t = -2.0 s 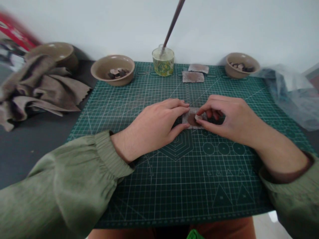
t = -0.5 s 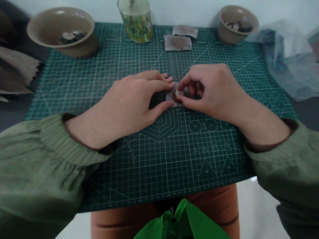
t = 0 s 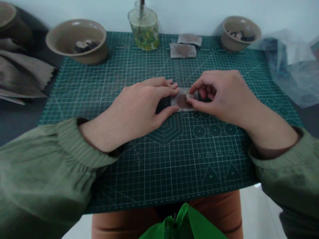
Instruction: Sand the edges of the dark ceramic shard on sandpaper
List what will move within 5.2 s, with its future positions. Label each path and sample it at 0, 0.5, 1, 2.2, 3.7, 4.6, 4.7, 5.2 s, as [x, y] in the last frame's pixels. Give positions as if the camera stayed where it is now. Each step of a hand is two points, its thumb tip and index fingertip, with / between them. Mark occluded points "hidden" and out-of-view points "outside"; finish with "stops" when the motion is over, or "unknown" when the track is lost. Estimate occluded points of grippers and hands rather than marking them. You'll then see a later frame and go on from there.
dark ceramic shard: [189, 98] [181, 102] [187, 95] [190, 98] [190, 97] [190, 72] [189, 78] [189, 88]
left hand: [176, 109]/[180, 96] [175, 107]/[180, 95] [175, 109]/[180, 95] [176, 109]/[179, 94] [175, 109]/[177, 94] [199, 93]/[190, 68] [198, 93]/[190, 74] [185, 98]/[187, 83]
right hand: [186, 102]/[186, 99] [184, 103]/[186, 102] [185, 101]/[187, 99] [185, 102]/[187, 99] [185, 101]/[186, 100] [192, 83]/[191, 71] [191, 92]/[191, 77] [191, 102]/[194, 71]

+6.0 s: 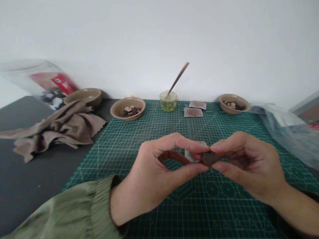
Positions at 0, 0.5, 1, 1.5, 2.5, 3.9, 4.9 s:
dark ceramic shard: [210, 158] [209, 159] [209, 159] [209, 159] [208, 163] [209, 164] [210, 165]
left hand: [209, 170]/[208, 153] [208, 170]/[208, 155] [208, 172]/[208, 155] [208, 170]/[207, 155] [207, 173]/[206, 159] [208, 180]/[204, 160] [209, 182]/[205, 161]
right hand: [208, 167]/[213, 153] [208, 167]/[213, 153] [209, 168]/[213, 154] [209, 168]/[212, 154] [209, 171]/[211, 159] [209, 174]/[212, 159] [209, 177]/[212, 158]

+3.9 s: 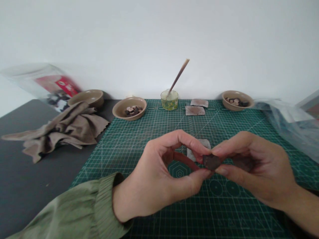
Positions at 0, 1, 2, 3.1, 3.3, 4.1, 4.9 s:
dark ceramic shard: [212, 162] [213, 162] [214, 163] [202, 149] [203, 149] [201, 148] [205, 150]
left hand: [212, 178]/[207, 158] [212, 180]/[207, 158] [213, 177]/[210, 159] [194, 160]/[197, 144] stops
right hand: [212, 172]/[215, 157] [212, 175]/[215, 156] [214, 175]/[217, 157] [207, 153]/[201, 148] [205, 152]/[201, 148] [202, 152]/[202, 150] [202, 152]/[203, 150]

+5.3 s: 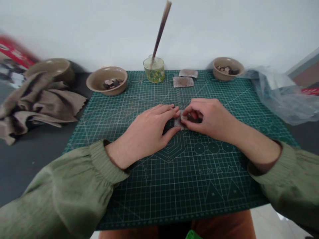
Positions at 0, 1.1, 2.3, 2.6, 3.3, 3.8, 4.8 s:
dark ceramic shard: [184, 118] [190, 124] [192, 120] [195, 123] stops
left hand: [179, 129]/[181, 116] [179, 130]/[181, 116] [191, 132]/[189, 116] [191, 134]/[190, 119] [192, 137]/[189, 120] stops
right hand: [187, 124]/[188, 122] [188, 125]/[188, 123] [192, 130]/[193, 117] [194, 131]/[194, 119] [197, 133]/[198, 119] stops

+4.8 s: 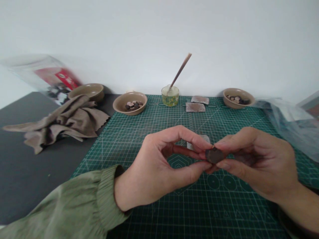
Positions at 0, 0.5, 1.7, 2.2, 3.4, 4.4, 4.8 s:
dark ceramic shard: [214, 156] [213, 157] [216, 159] [218, 160] [215, 162] stops
left hand: [213, 170]/[209, 152] [210, 163]/[210, 153] [213, 174]/[217, 173] [207, 168]/[223, 162] [211, 182]/[205, 160] [219, 185]/[205, 159] [212, 184]/[205, 159]
right hand: [213, 165]/[217, 150] [214, 168]/[218, 152] [217, 170]/[222, 156] [217, 171]/[222, 155] [216, 171]/[220, 158] stops

